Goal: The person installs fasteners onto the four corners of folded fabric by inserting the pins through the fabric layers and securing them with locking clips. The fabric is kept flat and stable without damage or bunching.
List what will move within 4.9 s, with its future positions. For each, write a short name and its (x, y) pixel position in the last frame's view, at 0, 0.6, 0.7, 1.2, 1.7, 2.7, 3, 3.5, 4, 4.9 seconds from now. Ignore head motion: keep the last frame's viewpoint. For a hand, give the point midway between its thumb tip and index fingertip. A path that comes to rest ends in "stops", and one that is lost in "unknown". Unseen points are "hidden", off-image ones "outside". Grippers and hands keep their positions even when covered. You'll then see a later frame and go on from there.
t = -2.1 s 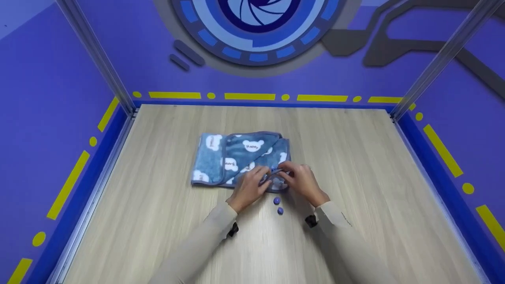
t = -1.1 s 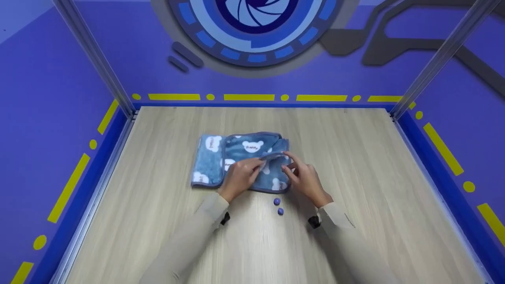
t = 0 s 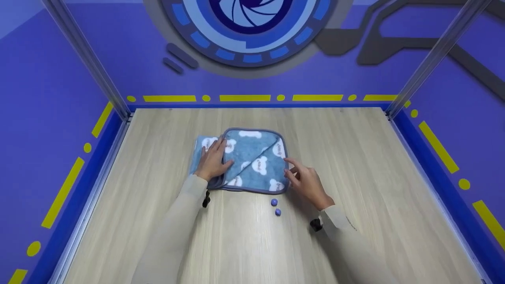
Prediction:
small metal pin: hidden hidden hidden hidden (303, 170) (308, 174) (310, 170) stops
left hand: (233, 152) (231, 153) (232, 152) (229, 153) (227, 158) (226, 161) (236, 161) (257, 170) (274, 185) (285, 202)
right hand: (287, 169) (288, 169) (289, 169) (299, 169) (304, 173) (313, 174) stops

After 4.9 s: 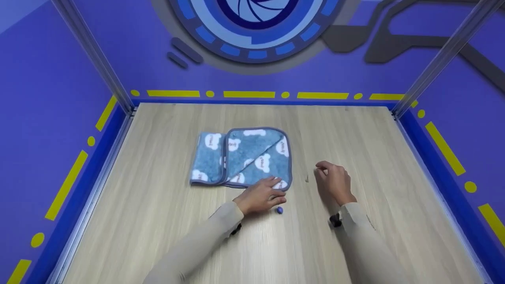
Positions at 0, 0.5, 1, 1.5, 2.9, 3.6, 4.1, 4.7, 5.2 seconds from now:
round blue locking clip: (276, 200) (276, 200) (276, 200) (276, 200) (276, 200) (276, 200) (276, 200) (277, 200) (277, 186)
small metal pin: (316, 169) (316, 168) (310, 168) (291, 171) hidden hidden hidden hidden hidden
left hand: (287, 201) (286, 188) (277, 178) (275, 172) (275, 174) (274, 179) (283, 202) (281, 203) (281, 188)
right hand: (319, 171) (319, 171) (314, 171) (294, 173) (281, 171) stops

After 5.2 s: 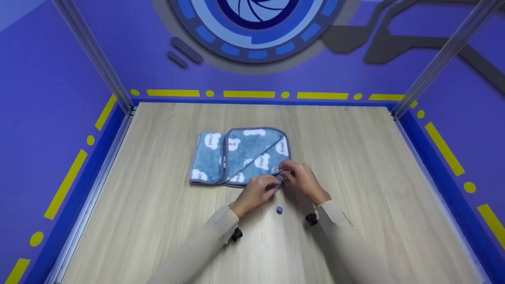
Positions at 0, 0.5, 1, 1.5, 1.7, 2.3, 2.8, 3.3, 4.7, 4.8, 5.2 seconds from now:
round blue locking clip: (277, 186) (265, 167) (266, 168) (267, 168) (267, 169) (268, 169) (269, 168) hidden hidden hidden hidden
left hand: (281, 188) (271, 169) (271, 170) (272, 170) (271, 170) (273, 171) (272, 170) (273, 171) (266, 173) (265, 167) (253, 148)

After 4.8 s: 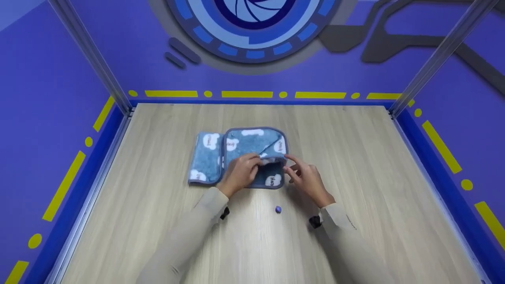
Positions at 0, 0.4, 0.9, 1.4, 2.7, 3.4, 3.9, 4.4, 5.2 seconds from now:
left hand: (264, 167) (251, 147) (236, 143) (235, 148) (231, 152) (229, 153) (240, 156) (269, 177) (275, 188)
right hand: (287, 165) (286, 168) (286, 170) (287, 170) (302, 174) (301, 176) (303, 173) stops

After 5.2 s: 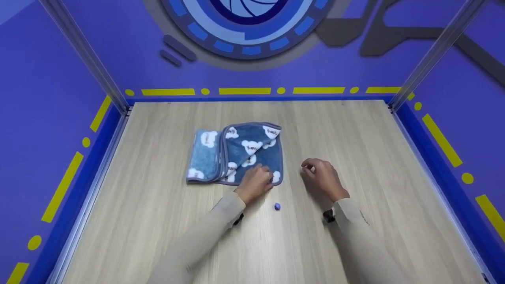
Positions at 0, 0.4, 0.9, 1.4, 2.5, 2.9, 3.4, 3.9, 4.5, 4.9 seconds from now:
left hand: (274, 185) (274, 181) (269, 169) (264, 162) (266, 163) (267, 164) (264, 165) (263, 169) (263, 173) (264, 168)
right hand: (306, 171) (305, 172) (303, 171) (298, 167) (278, 157) (274, 160) (272, 163) (271, 166) (269, 169) (272, 165)

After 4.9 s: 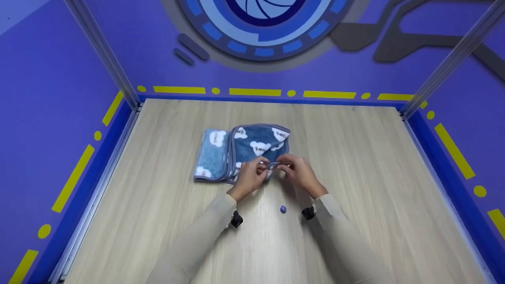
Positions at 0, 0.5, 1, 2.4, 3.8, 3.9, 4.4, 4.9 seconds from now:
round blue locking clip: (283, 209) (283, 209) (283, 209) (284, 209) (267, 164) (267, 163) (268, 165) (269, 166)
left hand: (271, 170) (273, 169) (274, 169) (287, 214) (271, 165) stops

